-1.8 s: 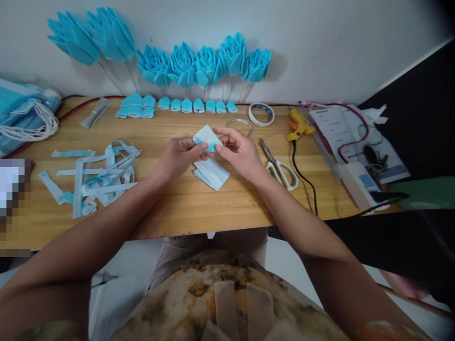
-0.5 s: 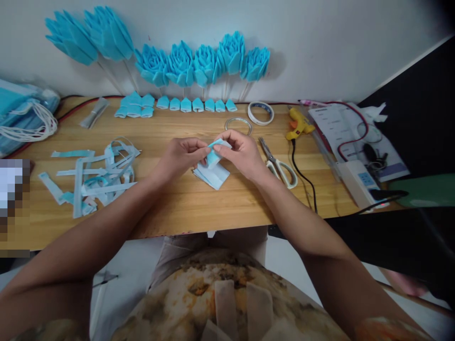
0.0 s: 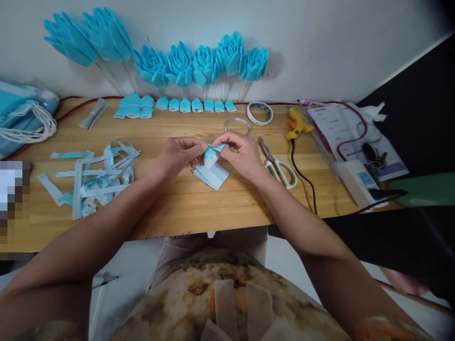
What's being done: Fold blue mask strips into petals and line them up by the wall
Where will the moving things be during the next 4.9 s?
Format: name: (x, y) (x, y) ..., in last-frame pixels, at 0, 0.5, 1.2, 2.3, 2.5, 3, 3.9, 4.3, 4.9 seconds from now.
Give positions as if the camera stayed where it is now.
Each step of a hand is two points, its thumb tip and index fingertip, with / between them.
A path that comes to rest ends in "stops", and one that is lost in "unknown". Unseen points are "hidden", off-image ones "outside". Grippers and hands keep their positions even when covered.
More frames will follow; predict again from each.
blue mask piece: (212, 154) (210, 152) (215, 144) (209, 139) (209, 139) (210, 142) (212, 146) stops
right hand: (221, 149)/(214, 149) (218, 142)/(209, 144) (213, 144)/(223, 151) (212, 146)/(217, 150) (213, 146)/(217, 151) (215, 140)/(218, 137) (214, 144)/(219, 150) (214, 139)/(216, 143) (212, 146)/(222, 153)

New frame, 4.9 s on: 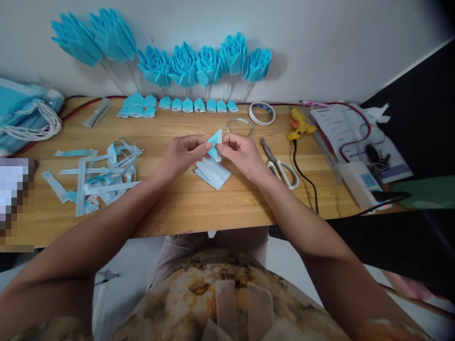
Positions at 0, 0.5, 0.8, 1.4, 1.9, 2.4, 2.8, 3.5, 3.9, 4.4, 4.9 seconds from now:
blue mask piece: (215, 145) (208, 138) (209, 139) (210, 138) (211, 139) (214, 148) (213, 152) (215, 149) (210, 149) (213, 152) (207, 143)
left hand: (214, 142)/(207, 153) (210, 138)/(203, 149) (212, 138)/(204, 149) (212, 142)/(206, 151) (217, 145)/(208, 152) (218, 154)/(207, 161) (219, 153)/(208, 159) (219, 148)/(209, 156) (215, 145)/(207, 152) (219, 148)/(209, 156) (210, 140)/(204, 148)
right hand: (214, 146)/(224, 152) (216, 145)/(210, 135) (211, 151)/(209, 150) (213, 146)/(217, 147) (213, 148)/(213, 144) (212, 148)/(215, 147) (217, 146)/(212, 148) (220, 145)/(207, 148) (222, 142)/(209, 137) (216, 143)/(212, 135) (221, 142)/(212, 132)

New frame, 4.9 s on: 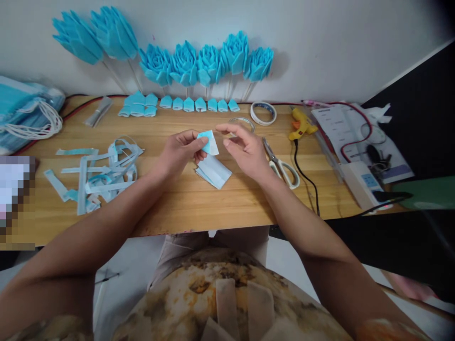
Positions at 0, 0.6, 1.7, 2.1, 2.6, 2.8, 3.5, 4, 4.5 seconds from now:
left hand: (211, 139)/(205, 147) (214, 140)/(206, 149) (217, 145)/(209, 152) (215, 147)/(208, 152) (215, 149)/(208, 153) (215, 149)/(208, 154) (212, 136)/(206, 152) (213, 149)/(207, 156) (216, 147)/(209, 151)
right hand: (223, 141)/(213, 131) (214, 148)/(215, 149) (214, 149)/(219, 149) (214, 149)/(218, 149) (218, 146)/(221, 149) (217, 146)/(220, 149) (215, 147)/(221, 151) (219, 142)/(224, 146) (217, 144)/(222, 148)

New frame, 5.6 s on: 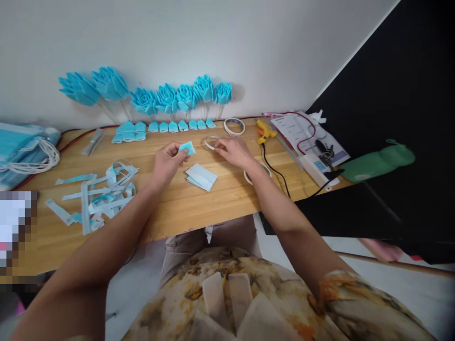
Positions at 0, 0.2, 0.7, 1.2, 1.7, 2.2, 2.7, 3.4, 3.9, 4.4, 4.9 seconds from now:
blue mask piece: (187, 149) (187, 146) (179, 144) (188, 152) (182, 148) (177, 142) (176, 140) (173, 137) (171, 136) (186, 146) (214, 155)
thin, nearly empty tape roll: (213, 143) (202, 150) (200, 150) (201, 151) (201, 150) (199, 143) (198, 135) (193, 130) (188, 129) (204, 139) (214, 147)
white-handled scissors: (256, 172) (256, 172) (256, 172) (256, 172) (256, 172) (256, 172) (256, 172) (250, 154) (252, 141) (257, 157) (263, 161)
left hand: (189, 150)/(185, 153) (192, 149)/(185, 154) (184, 144)/(178, 151) (192, 152)/(185, 156) (188, 147)/(177, 157) (183, 139)/(172, 153) (180, 142)/(169, 149) (177, 139)/(170, 145) (174, 136)/(168, 142) (189, 147)/(182, 150) (217, 157)/(212, 155)
right hand: (215, 151)/(215, 151) (208, 153)/(208, 155) (214, 152)/(204, 151) (208, 154)/(202, 153) (211, 152)/(206, 153) (220, 140)/(209, 139) (260, 128)/(245, 128) (245, 169)/(237, 150) (234, 162)/(231, 150) (251, 161)/(248, 157) (237, 155)/(233, 156)

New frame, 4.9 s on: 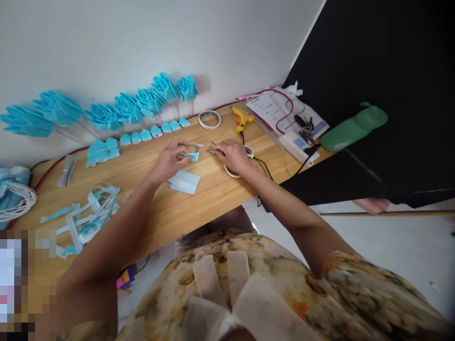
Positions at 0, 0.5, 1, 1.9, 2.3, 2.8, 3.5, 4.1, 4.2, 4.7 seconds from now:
blue mask piece: (191, 156) (190, 152) (182, 146) (172, 157) (172, 157) (185, 165) (183, 166) (185, 165) (185, 163) (187, 167)
left hand: (194, 158)/(190, 157) (192, 153)/(189, 156) (183, 147)/(181, 153) (177, 159)/(171, 164) (176, 159)/(172, 165) (188, 167)/(183, 171) (188, 164)/(183, 168) (188, 165)/(185, 171) (185, 161)/(184, 169) (193, 171)/(187, 173)
right hand: (216, 150)/(214, 151) (220, 149)/(213, 148) (220, 145)/(211, 142) (217, 151)/(215, 152) (219, 144)/(218, 147) (196, 160)/(187, 160) (194, 166)/(184, 167) (189, 162)/(178, 152) (188, 160)/(179, 149) (190, 164)/(181, 153)

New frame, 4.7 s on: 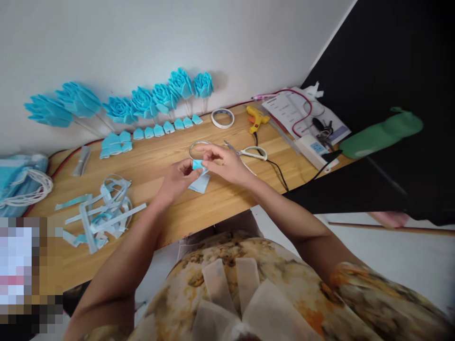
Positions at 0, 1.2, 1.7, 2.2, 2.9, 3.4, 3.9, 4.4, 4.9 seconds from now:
left hand: (205, 170)/(199, 172) (198, 163)/(193, 167) (198, 162)/(196, 169) (201, 163)/(196, 172) (200, 163)/(198, 172) (200, 164)/(196, 173) (199, 160)/(195, 171) (203, 166)/(197, 168) (202, 165)/(200, 168)
right hand: (203, 163)/(194, 152) (229, 141)/(228, 144) (207, 157)/(208, 159) (206, 153)/(206, 156) (208, 158)/(202, 161) (205, 161)/(201, 166) (209, 152)/(201, 143) (203, 160)/(195, 149) (203, 153)/(197, 147)

